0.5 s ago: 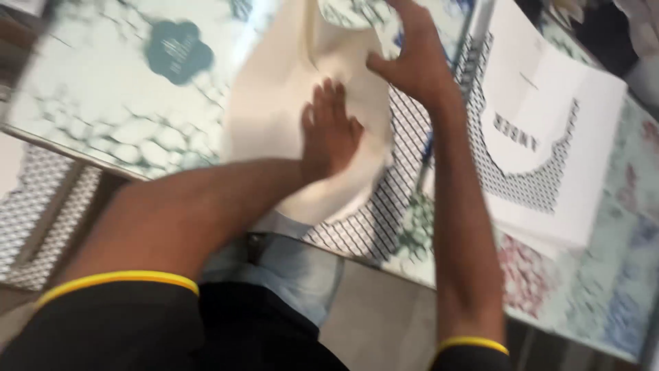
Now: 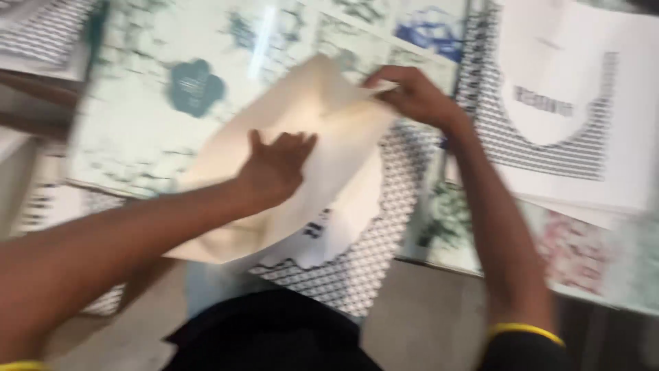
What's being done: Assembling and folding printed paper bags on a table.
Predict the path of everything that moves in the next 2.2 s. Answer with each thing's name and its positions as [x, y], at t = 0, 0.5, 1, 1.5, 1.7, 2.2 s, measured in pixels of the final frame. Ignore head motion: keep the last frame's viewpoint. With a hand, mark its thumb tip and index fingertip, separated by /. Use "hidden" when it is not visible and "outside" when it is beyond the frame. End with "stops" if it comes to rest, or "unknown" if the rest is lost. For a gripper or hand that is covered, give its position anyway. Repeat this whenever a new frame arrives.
white paper bag with black lattice print: [309, 185] [344, 204] [340, 205] [343, 200] [341, 206] [342, 210]
left hand: [307, 174]/[316, 135] [359, 74]/[374, 34] [356, 125]/[403, 80] [362, 46]/[369, 80] [339, 63]/[346, 87] [325, 68]/[330, 98]
right hand: [382, 93]/[372, 84] [383, 111]/[372, 106] [385, 107]/[378, 100] [370, 115]/[392, 101] [375, 115]/[393, 98] [366, 120]/[380, 108]

